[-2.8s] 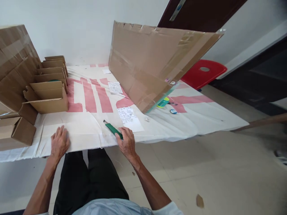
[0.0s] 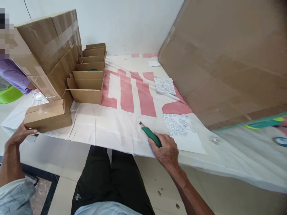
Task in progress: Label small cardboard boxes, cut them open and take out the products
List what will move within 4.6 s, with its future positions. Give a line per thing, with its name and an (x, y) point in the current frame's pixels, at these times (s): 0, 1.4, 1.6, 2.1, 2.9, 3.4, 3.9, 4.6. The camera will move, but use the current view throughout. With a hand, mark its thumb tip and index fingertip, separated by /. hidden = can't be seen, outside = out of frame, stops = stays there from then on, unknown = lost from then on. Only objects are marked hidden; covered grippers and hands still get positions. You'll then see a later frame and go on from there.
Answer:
green utility knife: (151, 135) (149, 131) (149, 132) (152, 137) (157, 141) hidden hidden (145, 160)
small taped cardboard box: (48, 116) hidden (109, 120) (121, 125) (122, 127) (115, 129) (117, 128) (118, 128)
right hand: (150, 138)/(152, 134) (150, 136)/(151, 131) (151, 136)/(151, 131) (151, 138)/(152, 133) (151, 140)/(154, 136) (124, 128)/(114, 124) (118, 125)/(114, 126) (119, 124)/(117, 127)

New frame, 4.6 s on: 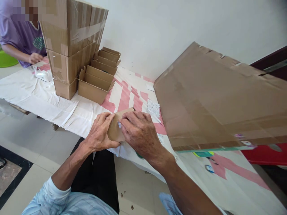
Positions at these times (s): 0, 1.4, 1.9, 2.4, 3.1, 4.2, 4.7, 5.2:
small taped cardboard box: (118, 127) (122, 127) (123, 127) (123, 127) (124, 128) (124, 129) (124, 128) (118, 126)
left hand: (117, 144)/(119, 114) (120, 145)/(123, 117) (120, 145)/(123, 117) (120, 145)/(123, 117) (120, 145)/(124, 119) (119, 145)/(125, 119) (119, 146)/(124, 119) (120, 142)/(114, 119)
right hand: (124, 122)/(120, 124) (128, 121)/(125, 126) (129, 122)/(124, 126) (130, 122)/(126, 126) (132, 124)/(126, 128) (132, 125)/(125, 128) (132, 126)/(124, 128) (134, 126)/(126, 118)

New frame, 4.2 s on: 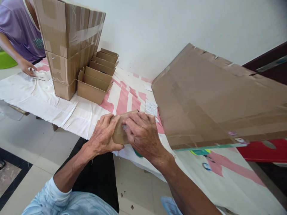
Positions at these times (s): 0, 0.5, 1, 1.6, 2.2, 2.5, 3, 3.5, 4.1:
small taped cardboard box: (122, 128) (122, 127) (116, 126) (116, 128) (116, 128) (117, 128) (116, 128) (116, 128) (121, 128)
left hand: (118, 145)/(123, 119) (118, 145)/(122, 118) (118, 141)/(113, 119) (113, 128)/(108, 121) (111, 128)/(107, 122) (111, 128)/(107, 123) (113, 130)/(107, 122) (111, 130)/(107, 122) (120, 149)/(119, 120)
right hand: (130, 124)/(123, 127) (130, 125)/(122, 128) (132, 125)/(124, 117) (131, 128)/(122, 120) (131, 129)/(121, 121) (131, 130)/(121, 121) (131, 130)/(121, 121) (131, 129)/(121, 121) (131, 128)/(120, 126)

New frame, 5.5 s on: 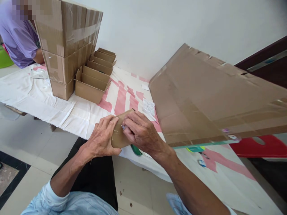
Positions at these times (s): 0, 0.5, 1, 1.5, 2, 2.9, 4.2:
green utility knife: (136, 149) (136, 149) (136, 149) hidden hidden (129, 135) (113, 118)
small taped cardboard box: (122, 130) (121, 130) (122, 130) (118, 127) (107, 126) stops
left hand: (116, 148)/(122, 118) (117, 149)/(123, 119) (116, 151)/(123, 120) (106, 147)/(116, 125) (92, 138)/(88, 116) (93, 122)/(87, 116) (95, 122)/(93, 118)
right hand: (129, 124)/(124, 130) (129, 125)/(125, 132) (130, 127)/(123, 131) (129, 127)/(126, 120) (119, 132)/(118, 124) (127, 137)/(128, 136) (114, 118)/(112, 124)

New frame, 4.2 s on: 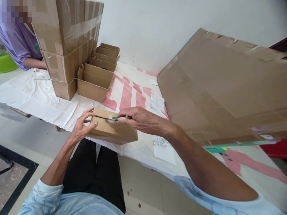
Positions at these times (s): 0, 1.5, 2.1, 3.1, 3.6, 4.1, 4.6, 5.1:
green utility knife: (117, 118) hidden (144, 144) stops
small taped cardboard box: (112, 127) (119, 121) (118, 125) (118, 126) (116, 127) (117, 126) (117, 127) (125, 131)
pack of wet wipes with white lid: hidden hidden (114, 126) (114, 126) (112, 126) (114, 126) (114, 124) (142, 113)
left hand: (99, 123)/(96, 118) (96, 108)/(97, 103) (99, 134)/(99, 102) (101, 136)/(98, 104) (98, 144)/(100, 106) (100, 139)/(99, 106) (100, 140)/(99, 106) (109, 131)/(106, 96)
right hand: (118, 118)/(117, 124) (139, 125)/(136, 121) (127, 144)/(125, 144) (126, 131)/(123, 127) (118, 134)/(115, 126) (122, 129)/(118, 122) (120, 129)/(118, 123) (152, 114)/(147, 104)

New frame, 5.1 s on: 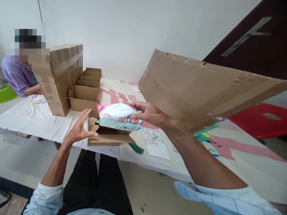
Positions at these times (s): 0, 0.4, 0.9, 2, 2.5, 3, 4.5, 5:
small taped cardboard box: (109, 133) (117, 135) (117, 135) (117, 135) (117, 135) (117, 135) (121, 131) hidden
pack of wet wipes with white lid: (119, 117) (114, 107) (105, 97) (106, 88) (108, 84) (74, 110) (83, 112) (83, 112)
left hand: (99, 136)/(94, 109) (110, 115)/(103, 93) (101, 101)/(98, 98) (101, 91)/(100, 90) (100, 88)/(94, 74) (71, 113)/(64, 100) (81, 121)/(79, 118) (84, 117)/(82, 119)
right hand: (127, 117)/(124, 111) (134, 102)/(123, 98) (115, 93)/(113, 95) (121, 85)/(115, 86) (126, 85)/(121, 74) (126, 118)/(124, 113) (132, 123)/(124, 126) unknown

